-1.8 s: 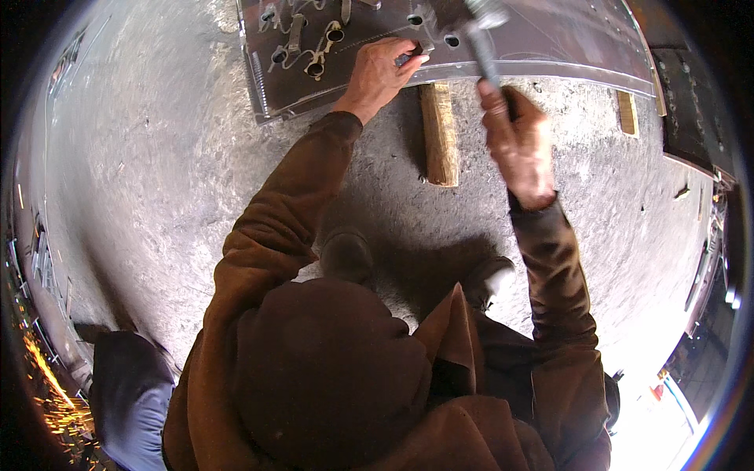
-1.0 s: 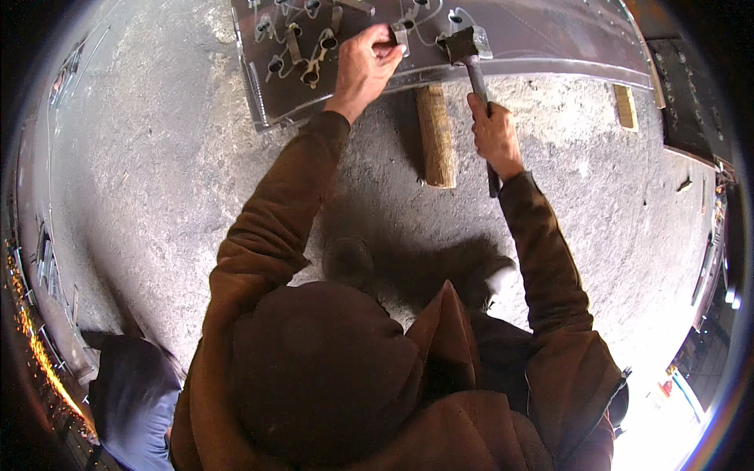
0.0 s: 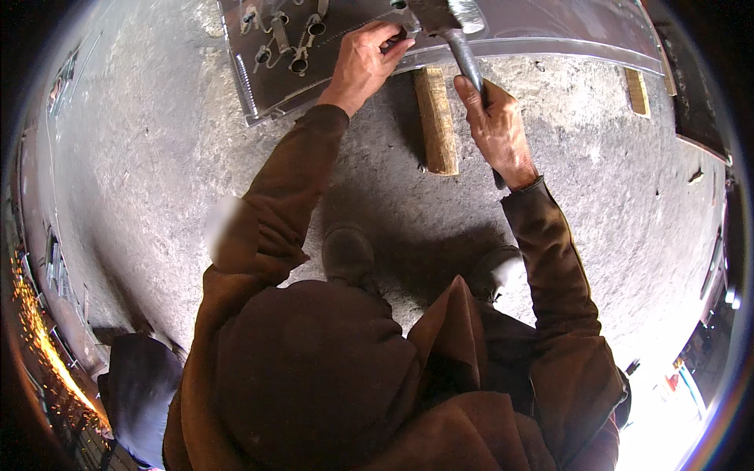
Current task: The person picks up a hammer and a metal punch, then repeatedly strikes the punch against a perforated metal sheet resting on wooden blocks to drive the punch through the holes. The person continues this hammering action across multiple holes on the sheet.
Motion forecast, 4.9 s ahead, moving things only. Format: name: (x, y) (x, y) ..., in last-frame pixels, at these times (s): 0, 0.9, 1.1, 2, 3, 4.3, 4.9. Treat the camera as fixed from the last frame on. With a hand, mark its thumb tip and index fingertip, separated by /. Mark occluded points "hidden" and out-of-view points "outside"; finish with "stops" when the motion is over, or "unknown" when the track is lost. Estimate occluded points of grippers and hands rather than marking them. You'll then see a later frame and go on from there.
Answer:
square-headed steel hammer: (459, 51) (467, 57) (467, 62) (463, 50) (481, 51) (622, 58) (485, 47)
steel punch: (396, 39) (386, 25) (394, 25) (397, 35) (381, 19) (405, 33) (372, 8)
left hand: (411, 44)/(402, 33) (403, 41)/(392, 35) (405, 37)/(398, 26) (413, 42)/(401, 34) (400, 28)/(386, 30) (417, 42)/(408, 33) (382, 6)/(370, 11)
right hand: (456, 81)/(472, 107) (472, 79)/(479, 117) (466, 83)/(479, 113) (463, 80)/(474, 111) (481, 72)/(489, 109) (647, 18)/outside (483, 67)/(491, 101)

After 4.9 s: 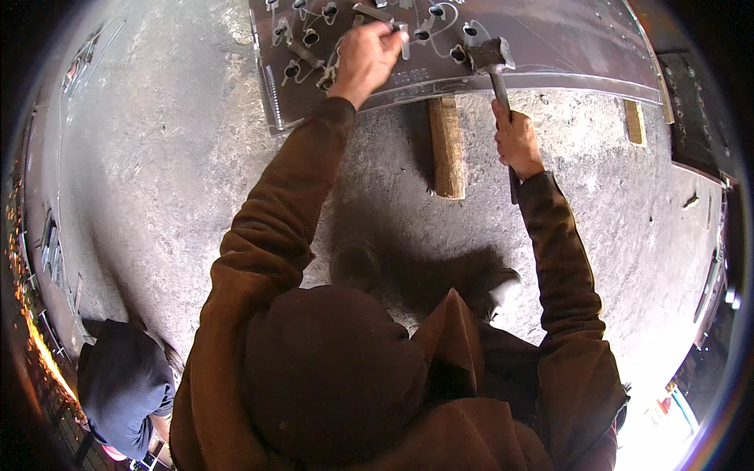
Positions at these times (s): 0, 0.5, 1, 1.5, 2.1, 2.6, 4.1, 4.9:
square-headed steel hammer: (497, 82) (495, 88) (500, 96) (499, 94) (632, 105) (543, 164) (525, 165) (529, 169)
steel punch: (402, 39) (385, 30) (385, 30) (385, 30) (385, 30) (385, 30) hidden hidden
steel punch: hidden (346, 21) (418, 51) (423, 59) (432, 73) hidden hidden hidden
steel punch: (305, 54) (305, 54) (305, 54) (305, 54) (305, 54) (295, 44) outside outside
left hand: (408, 37)/(397, 40) (350, 28)/(337, 23) (425, 61)/(420, 54) (429, 67)/(420, 60) (444, 79)/(431, 71) (315, 54)/(307, 71) (371, 1)/(350, 17) outside
right hand: (494, 102)/(498, 133) (486, 107)/(495, 131) (495, 108)/(492, 133) (490, 108)/(491, 136) (584, 107)/(549, 113) (561, 186)/(578, 193) (542, 187)/(557, 190) (546, 195)/(561, 197)

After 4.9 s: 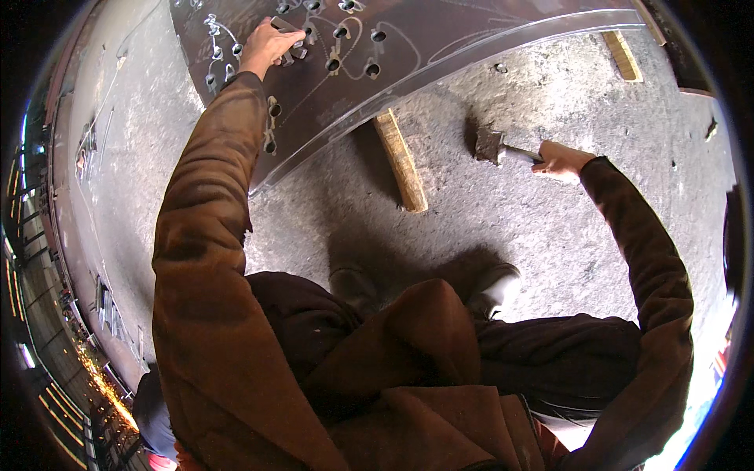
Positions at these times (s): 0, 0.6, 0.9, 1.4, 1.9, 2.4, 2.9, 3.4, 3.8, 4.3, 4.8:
square-headed steel hammer: (508, 148) (507, 150) (507, 150) (506, 148) (509, 148) (490, 139) (486, 131) (499, 144) stops
steel punch: (286, 27) (305, 28) (312, 29) hidden hidden hidden hidden hidden hidden hidden hidden
bunch of steel punches: (295, 52) (295, 52) (295, 52) (279, 51) (237, 77) hidden hidden hidden hidden hidden hidden
left hand: (302, 33)/(267, 20) (300, 35)/(281, 27) (299, 21)/(287, 36) (314, 37)/(295, 30) (309, 18)/(309, 26) unknown
right hand: (533, 171)/(552, 168) (533, 172)/(553, 170) (533, 172)/(553, 170) (536, 170)/(554, 168) (542, 169)/(553, 166) (519, 157)/(525, 147) (514, 147)/(522, 137) (524, 170)/(536, 170) (529, 170)/(545, 172) (533, 171)/(550, 174) (532, 172)/(552, 175)

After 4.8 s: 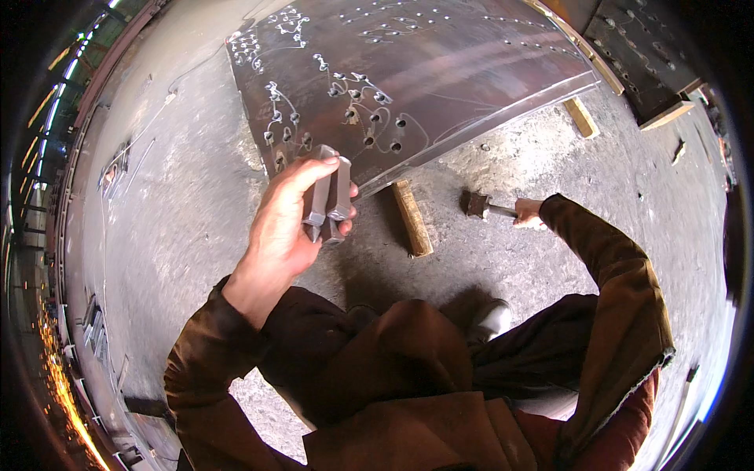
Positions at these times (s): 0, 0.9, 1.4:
bunch of steel punches: (328, 194) (336, 206) (331, 211)
left hand: (329, 159)/(338, 164) (345, 187)/(339, 174) (338, 191)/(332, 183)

